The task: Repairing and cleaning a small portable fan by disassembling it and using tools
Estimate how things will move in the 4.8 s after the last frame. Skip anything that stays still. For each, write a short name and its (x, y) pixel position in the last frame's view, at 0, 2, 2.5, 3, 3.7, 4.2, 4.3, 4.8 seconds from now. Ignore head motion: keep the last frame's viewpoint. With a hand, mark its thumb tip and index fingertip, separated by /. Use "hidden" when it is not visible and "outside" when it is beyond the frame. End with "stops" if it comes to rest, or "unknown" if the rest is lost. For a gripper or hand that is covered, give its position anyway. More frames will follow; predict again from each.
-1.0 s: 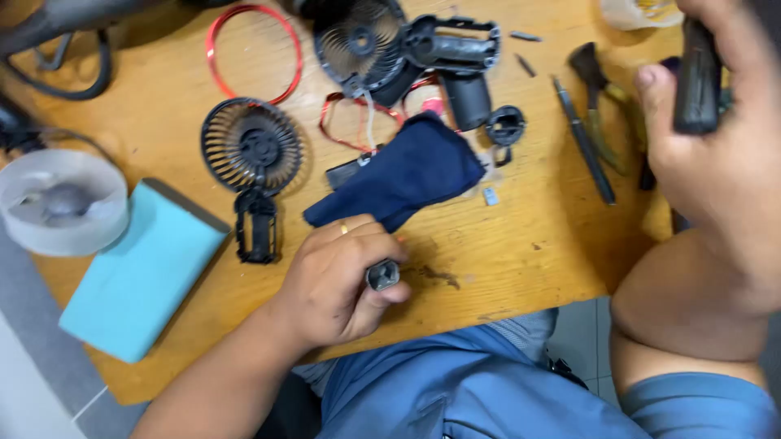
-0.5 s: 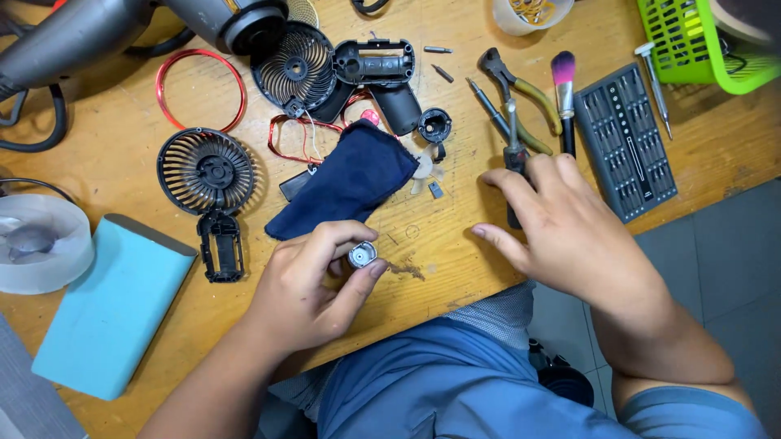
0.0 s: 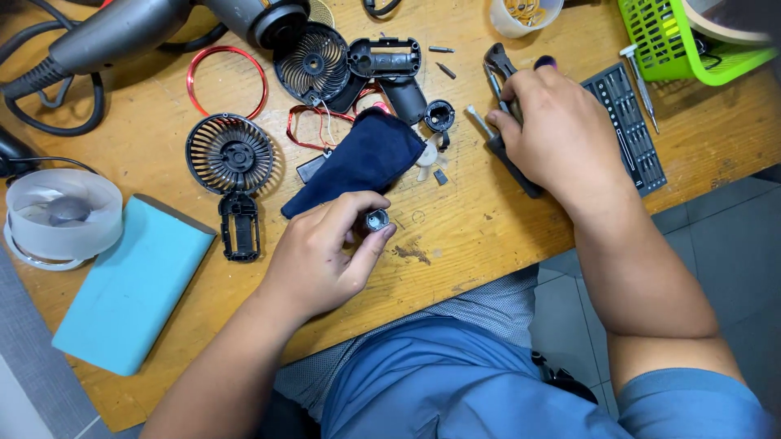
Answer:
small metal motor casing: (376, 221) (375, 228) (384, 231) (386, 252) (389, 250) (386, 241) (387, 236) (378, 224)
slim gray precision screwdriver: (503, 102) hidden hidden (630, 239) (396, 163) (394, 152) (398, 151) (388, 140)
left hand: (387, 228)/(385, 209) (386, 240)/(383, 213) (395, 243)/(391, 215) (404, 266)/(409, 239) (405, 268)/(411, 250) (402, 256)/(405, 238) (401, 250)/(402, 232) (393, 236)/(386, 217)

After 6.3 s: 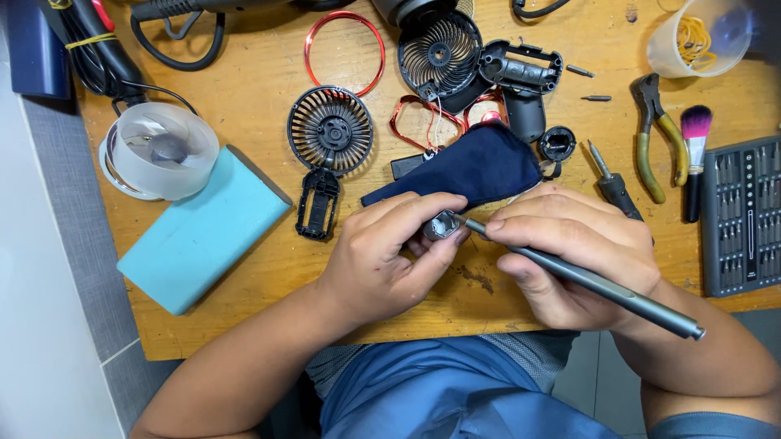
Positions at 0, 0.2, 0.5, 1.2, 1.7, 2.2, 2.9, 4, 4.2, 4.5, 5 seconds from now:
small metal motor casing: (443, 224) (443, 226) (444, 228) (445, 228) (446, 228) (443, 227) (446, 220) (456, 234) (458, 232) (458, 242) (452, 237)
slim gray precision screwdriver: (580, 278) (575, 284) (564, 296) (525, 322) (557, 294) (565, 302) (557, 280) (590, 279) (565, 284) (611, 257) (590, 303)
left hand: (462, 235)/(464, 204) (462, 236)/(464, 204) (458, 237)/(463, 207) (451, 236)/(458, 208) (451, 232)/(460, 208) (457, 236)/(462, 207) (458, 230)/(462, 203) (467, 248)/(474, 226) (463, 244)/(469, 221) (467, 257)/(480, 235) (465, 249)/(471, 223)
right hand: (502, 264)/(492, 234) (506, 267)/(494, 238) (495, 278)/(488, 249) (469, 289)/(472, 259) (486, 274)/(473, 250) (501, 273)/(489, 249) (491, 254)/(476, 232) (519, 266)/(495, 244) (499, 260)/(478, 242) (532, 259)/(504, 243) (503, 277)/(505, 253)

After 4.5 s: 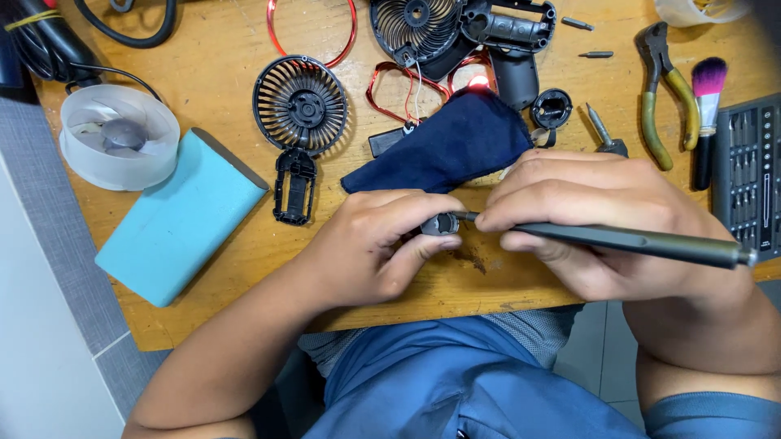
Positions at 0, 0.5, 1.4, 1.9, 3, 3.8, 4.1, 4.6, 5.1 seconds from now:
small metal motor casing: (441, 223) (433, 218) (431, 217) (432, 223) (426, 217) (433, 226) (434, 225) (438, 219) (442, 210)
slim gray precision screwdriver: (600, 237) (576, 289) (541, 312) (551, 304) (534, 310) (550, 322) (549, 322) (563, 286) (567, 209)
left hand: (451, 239)/(464, 214) (448, 230)/(453, 202) (439, 227)/(441, 196) (442, 234)/(442, 203) (437, 224)/(438, 197) (446, 235)/(444, 205) (447, 236)/(444, 204) (446, 229)/(448, 197) (442, 220)/(449, 190)
right hand: (512, 241)/(484, 224) (482, 262)/(483, 235) (462, 268)/(484, 247) (462, 267)/(489, 252) (480, 272)/(477, 261) (473, 282)/(488, 260) (469, 283)/(487, 263) (476, 259)/(488, 230) (485, 210)/(489, 204)

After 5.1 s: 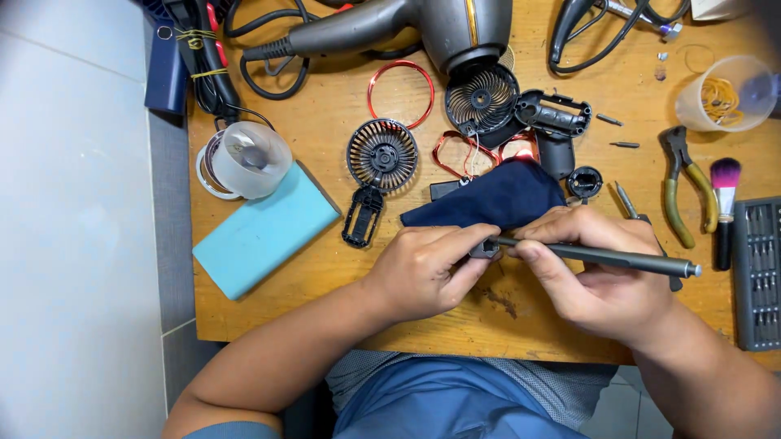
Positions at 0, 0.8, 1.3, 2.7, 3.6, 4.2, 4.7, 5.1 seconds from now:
small metal motor casing: (486, 248) (476, 250) (481, 254) (470, 250) (469, 257) (469, 257) (469, 261) (459, 272)
slim gray precision screwdriver: (594, 255) (594, 297) (590, 294) (633, 309) (597, 323) (570, 325) (587, 336) (572, 358)
left hand: (484, 257)/(494, 231) (476, 258)/(495, 233) (472, 259)/(500, 235) (490, 273)/(487, 260) (494, 281)/(482, 274) (495, 281)/(482, 271) (495, 287)/(481, 276) (495, 302)/(471, 289)
right hand: (525, 248)/(528, 245) (518, 282)/(521, 265) (528, 276)/(511, 259) (568, 292)/(548, 270) (541, 312)/(529, 280) (515, 295)/(513, 280) (531, 320)/(524, 291) (522, 336)/(520, 310)

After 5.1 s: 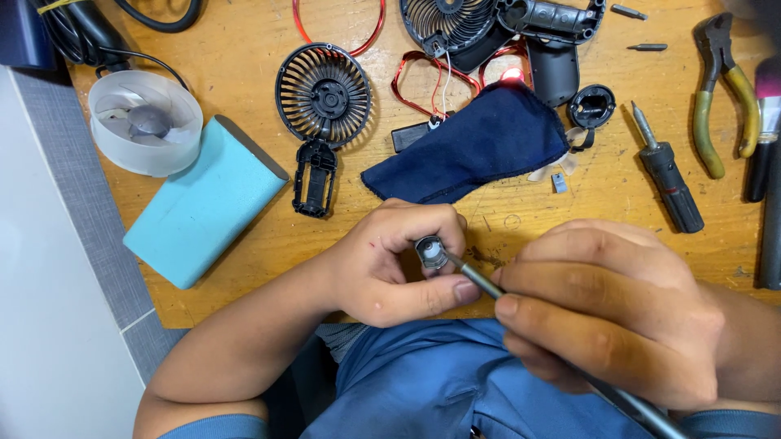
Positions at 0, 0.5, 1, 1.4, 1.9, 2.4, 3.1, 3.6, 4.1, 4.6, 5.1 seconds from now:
small metal motor casing: (431, 252) (411, 258) (420, 258) (426, 252) (423, 238) (424, 255) (422, 241) (430, 224) (419, 218) (409, 211) (398, 205)
slim gray precision screwdriver: (574, 367) (557, 367) (549, 363) (541, 362) (560, 355) (550, 335) (492, 339) (511, 314) (505, 302) (506, 250) (499, 246)
left hand: (477, 289)/(447, 272) (461, 289)/(417, 284) (468, 288)/(423, 279) (477, 272)/(431, 272) (474, 235)/(429, 250) (476, 248)/(432, 263) (470, 228)/(425, 247) (439, 241)/(444, 235) (418, 202)/(441, 212) (428, 208)/(435, 206) (416, 207)/(425, 201)
right hand: (510, 335)/(507, 306) (503, 362)/(506, 328) (483, 343)/(476, 305) (469, 332)/(468, 298) (501, 320)/(504, 283) (480, 317)/(465, 281) (463, 312)/(443, 285) (490, 308)/(442, 282) (533, 387)/(414, 262) (460, 247)/(455, 232) (453, 244)/(442, 219)

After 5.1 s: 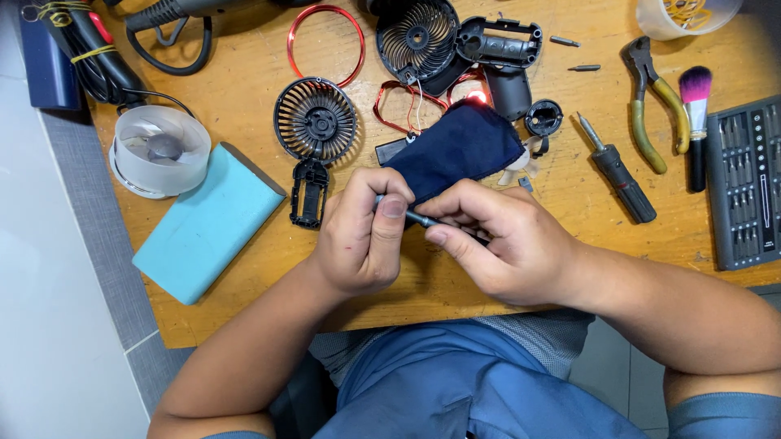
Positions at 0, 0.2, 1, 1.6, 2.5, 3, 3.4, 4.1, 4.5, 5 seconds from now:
small metal motor casing: (381, 201) (380, 197) (393, 190) (404, 169) (402, 166) (393, 171) stops
slim gray precision screwdriver: (472, 234) (468, 234) (483, 230) (489, 219) (487, 217) (470, 222) stops
left hand: (396, 201)/(405, 198) (400, 199)/(398, 168) (407, 212)/(406, 181) (422, 190)/(402, 139) (414, 181)/(419, 153) (394, 173)/(406, 152) (387, 172)/(399, 148) stops
right hand: (432, 235)/(421, 215) (436, 231)/(424, 209) (450, 226)/(440, 214) (457, 212)/(446, 188) (456, 209)/(440, 179) (441, 211)/(426, 182) (437, 208)/(424, 179) stops

